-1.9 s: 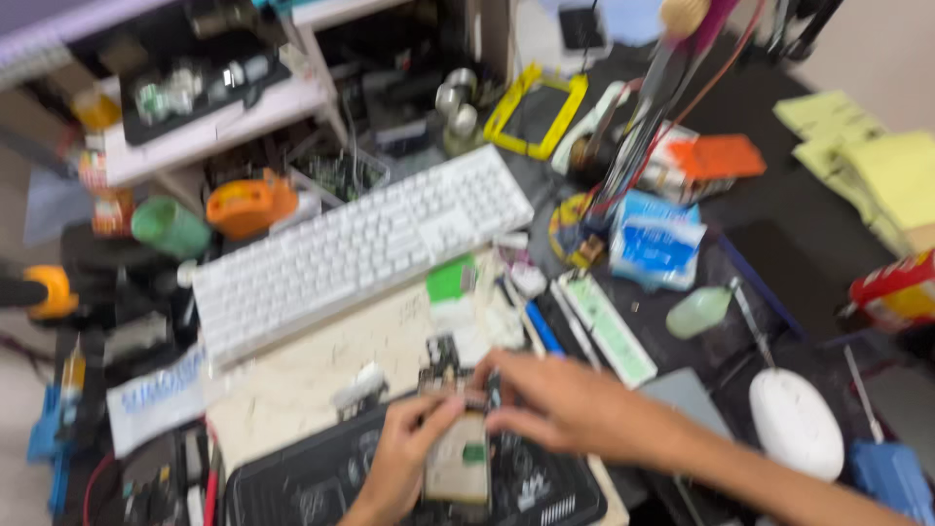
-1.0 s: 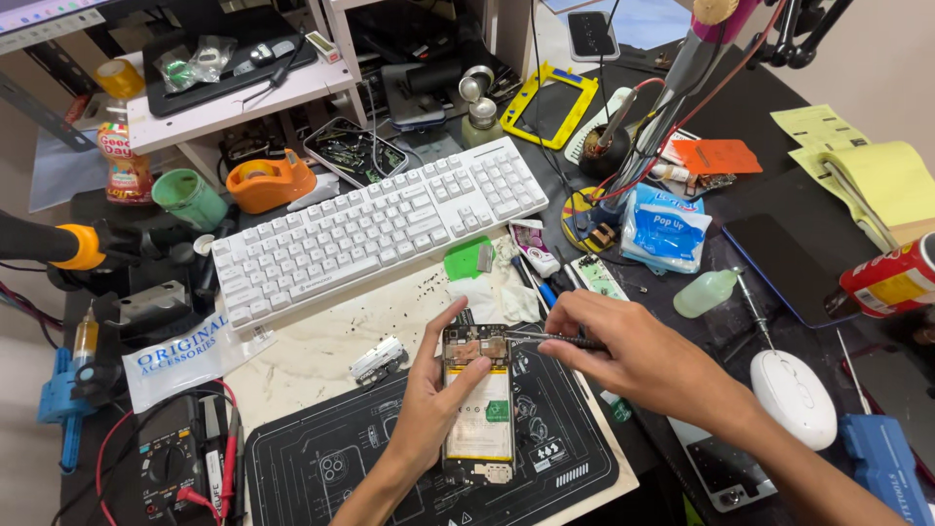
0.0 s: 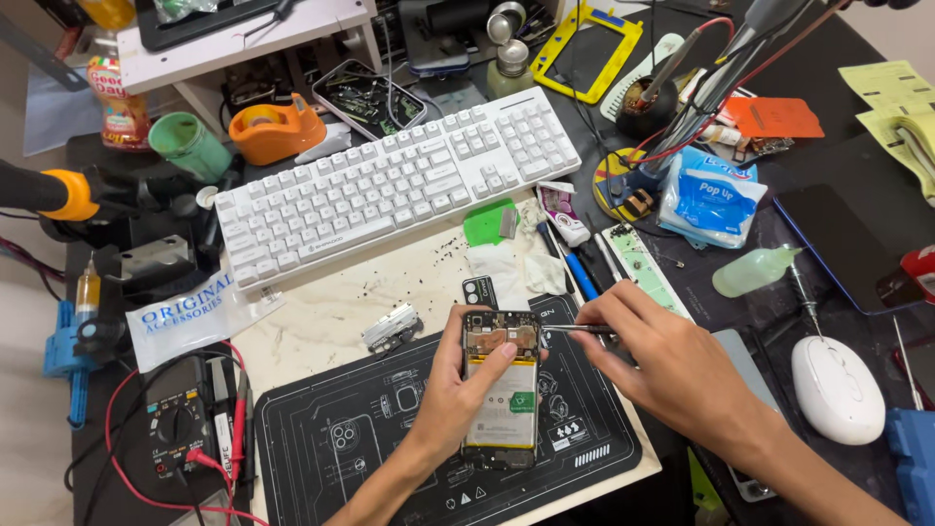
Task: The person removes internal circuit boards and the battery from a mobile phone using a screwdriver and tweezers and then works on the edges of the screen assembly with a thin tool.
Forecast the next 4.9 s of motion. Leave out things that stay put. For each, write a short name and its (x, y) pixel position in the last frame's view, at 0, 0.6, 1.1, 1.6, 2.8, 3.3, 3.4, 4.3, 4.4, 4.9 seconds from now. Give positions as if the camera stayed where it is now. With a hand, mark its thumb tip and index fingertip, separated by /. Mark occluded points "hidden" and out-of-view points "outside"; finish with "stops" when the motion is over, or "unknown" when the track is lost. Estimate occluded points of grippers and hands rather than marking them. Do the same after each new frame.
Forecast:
opened phone body with battery: (503, 392) (499, 386) (502, 384) (505, 391) (503, 387) (502, 391) (503, 393) (525, 402) stops
black metal tweezers: (587, 329) (572, 329) (579, 327) (569, 330) (572, 378) (608, 329) (607, 330) (589, 341) (591, 339) (590, 330)
copper-shielded phone circuit board: (501, 336) (496, 332) (499, 329) (502, 334) (501, 330) (502, 334) (505, 337) (526, 345) stops
left hand: (510, 348)/(503, 323) (508, 342)/(499, 317) (510, 340)/(500, 318) (513, 344)/(507, 315) (511, 342)/(502, 313) (513, 347)/(504, 321) (517, 355)/(509, 323) (539, 366)/(526, 326) stops
right hand: (578, 346)/(590, 326) (567, 345)/(578, 329) (569, 344)/(572, 322) (562, 348)/(567, 327) (554, 367)/(552, 348) (563, 327)/(558, 320) (565, 329)/(563, 320) (554, 351)/(539, 332) stops

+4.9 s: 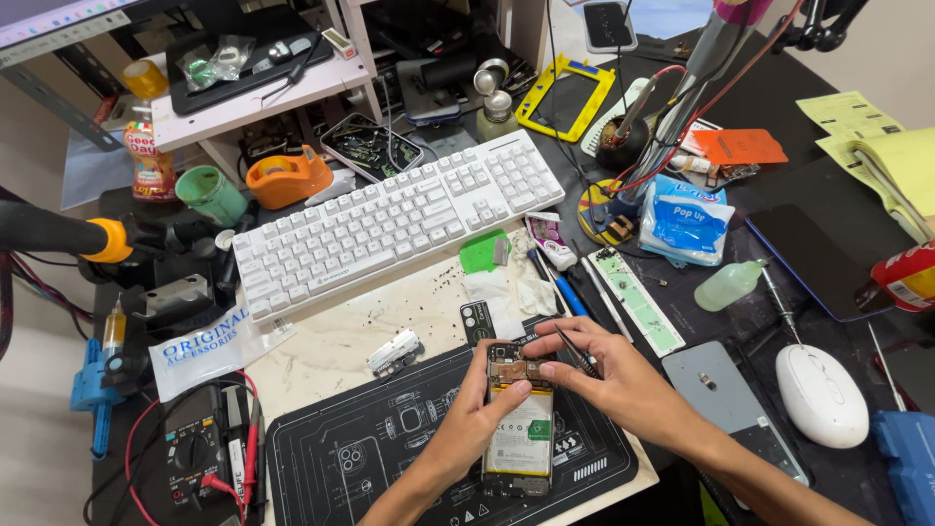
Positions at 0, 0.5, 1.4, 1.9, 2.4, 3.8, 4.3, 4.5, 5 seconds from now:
opened phone body with battery: (520, 421) (519, 422) (516, 425) (518, 422) (515, 420) (497, 449) (499, 440) (499, 422) (492, 418)
black metal tweezers: (576, 352) (572, 349) (575, 354) (567, 361) (555, 364) (564, 403) (572, 382) (584, 373) (549, 399)
copper-shielded phone circuit board: (519, 368) (517, 369) (516, 372) (516, 369) (518, 369) (528, 401) (521, 385) (507, 367) (495, 360)
left hand: (526, 384)/(520, 352) (525, 385)/(519, 352) (525, 390)/(515, 351) (528, 383)/(516, 351) (530, 387)/(520, 343) (534, 423)/(540, 360) (521, 418)/(523, 342) (510, 403)/(507, 321) (497, 370)/(491, 316)
right hand: (545, 374)/(530, 358) (546, 369)/(530, 357) (547, 369)/(528, 359) (544, 364)/(537, 351) (554, 376)/(534, 349) (564, 430)/(547, 392) (564, 413)/(552, 371) (557, 394)/(550, 372) (542, 415)/(506, 374)

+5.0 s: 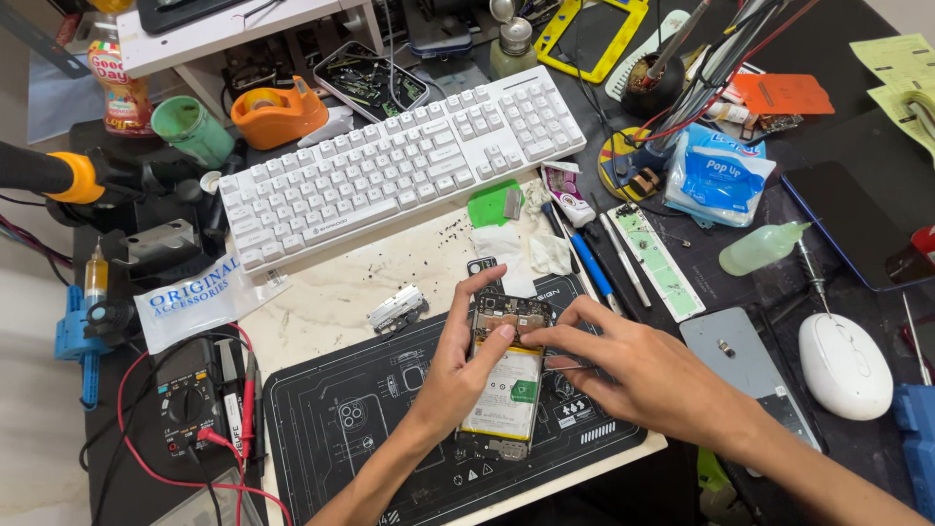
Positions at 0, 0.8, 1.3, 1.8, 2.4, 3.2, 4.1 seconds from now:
opened phone body with battery: (505, 380) (522, 376) (517, 351) stops
black metal tweezers: (567, 362) (585, 311) (562, 291) (572, 300) (566, 303) (561, 308) (560, 310)
copper-shielded phone circuit board: (510, 320) (513, 324) (491, 321) (492, 320) (490, 326) (485, 328) (491, 323)
left hand: (511, 331)/(505, 273) (521, 347)/(508, 281) (502, 334)/(472, 279) stops
right hand: (558, 379)/(522, 335) (544, 326)/(532, 311) (508, 311)/(515, 294) (518, 311)/(520, 288) (508, 316)/(513, 296) stops

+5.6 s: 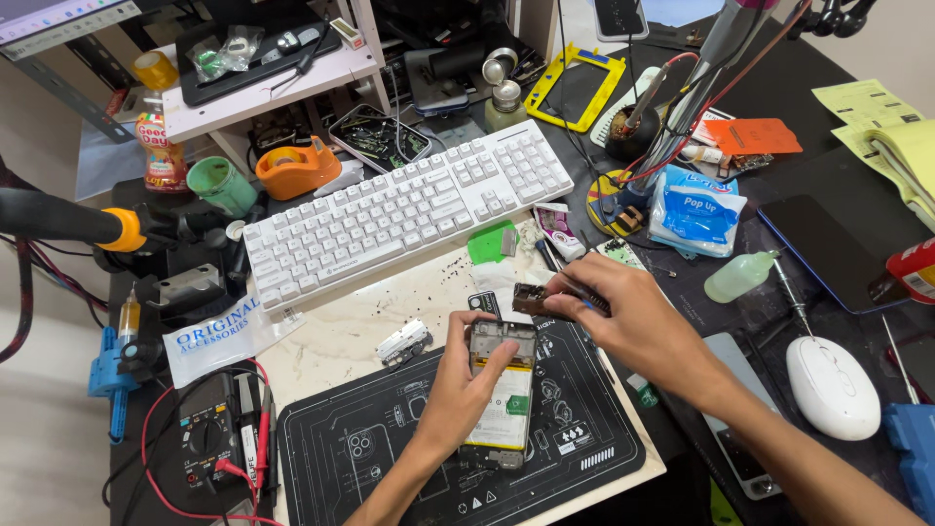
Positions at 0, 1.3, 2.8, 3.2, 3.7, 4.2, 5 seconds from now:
opened phone body with battery: (500, 397) (539, 421) stops
black metal tweezers: (583, 289) (676, 304) (622, 341) (616, 350) (612, 357) (615, 358) (612, 339)
copper-shielded phone circuit board: (538, 301) (614, 311) (588, 331) (582, 353) (582, 357) (583, 351) (584, 344)
left hand: (510, 346)/(496, 325) (597, 304)/(595, 304) (580, 325)/(593, 326) (587, 335)/(597, 335) (590, 342)/(600, 342) (585, 333)/(597, 334) (585, 330)/(598, 323)
right hand: (550, 304)/(554, 292) (634, 316)/(640, 301) (619, 357)/(597, 329) (624, 362)/(601, 333) (616, 371)/(608, 339) (621, 371)/(612, 338) (626, 355)/(606, 323)

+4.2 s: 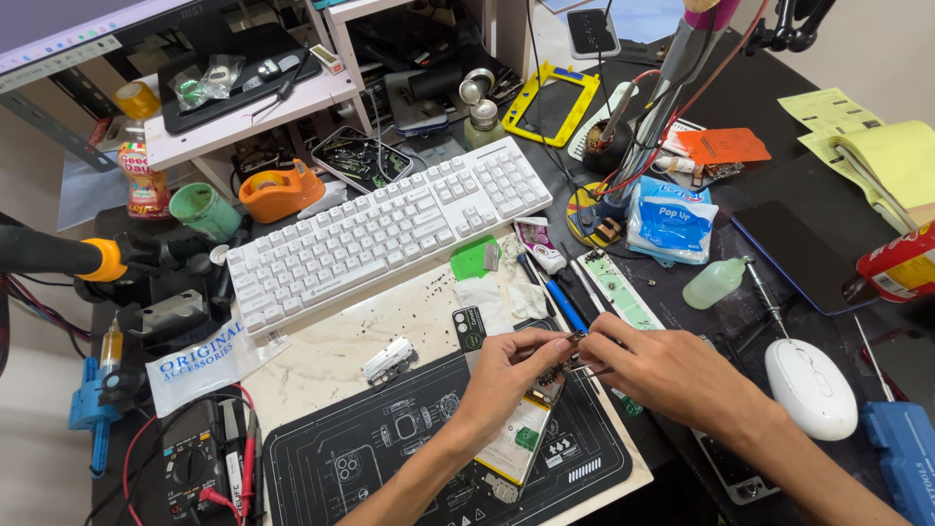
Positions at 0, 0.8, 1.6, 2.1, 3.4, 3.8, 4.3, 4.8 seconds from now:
black metal tweezers: (592, 368) (588, 349) (620, 333) (624, 320) (645, 318) (582, 358) (584, 370) (582, 373)
copper-shielded phone circuit board: (561, 362) (561, 355) (557, 341) (558, 343) (555, 341) (558, 352) (557, 373) (556, 377)
left hand: (561, 344)/(575, 344) (561, 341)/(574, 334) (543, 326)/(562, 325) (544, 326)/(562, 328) (542, 324)/(556, 326) (555, 338)/(565, 337) (564, 349)/(575, 351) (566, 353)/(579, 353)
right hand: (599, 380)/(588, 348) (602, 364)/(582, 333) (578, 351)/(576, 332) (593, 342)/(577, 339) (602, 333)/(598, 326) (584, 370)/(571, 340) (584, 386)/(581, 350) (592, 394)/(581, 349)

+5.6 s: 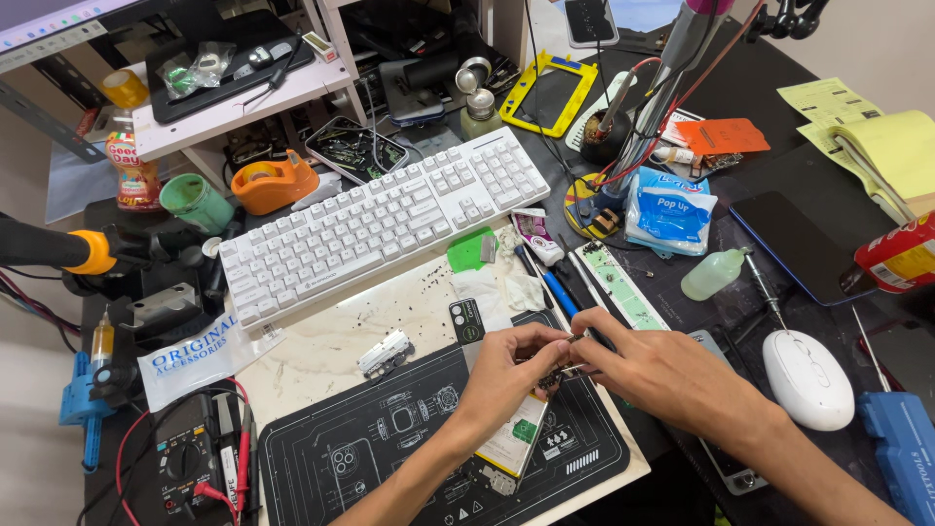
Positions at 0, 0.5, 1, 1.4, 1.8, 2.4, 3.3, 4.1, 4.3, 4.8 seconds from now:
opened phone body with battery: (516, 431) (516, 431) (516, 431) (516, 431) (516, 431) (516, 431) (516, 431) (516, 431) (516, 431) (532, 394)
black metal tweezers: (581, 367) (582, 366) (604, 324) (617, 320) (664, 295) (700, 319) (700, 328) (655, 278) (647, 261) (642, 261)
copper-shielded phone circuit board: (557, 368) (554, 371) (553, 343) (549, 338) (552, 340) (583, 339) (698, 377) (723, 381) stops
tiny phone camera module: hidden hidden hidden (574, 335) (619, 306) (701, 354) hidden hidden hidden hidden
left hand: (562, 343)/(575, 348) (564, 341)/(575, 346) (548, 324)/(560, 325) (541, 317)/(552, 318) (542, 323)/(551, 323) (564, 334)/(565, 331) (577, 353)/(587, 354) (557, 330)/(528, 361) (559, 342)/(528, 340) (548, 445)/(529, 340)
right hand: (591, 386)/(580, 347) (586, 383)/(582, 346) (575, 338)/(565, 340) (586, 338)/(578, 338) (633, 307)/(628, 303) (697, 341)/(699, 341) (687, 351)/(659, 324) (658, 295)/(641, 261) (662, 292)/(657, 284) (686, 318)/(655, 281)

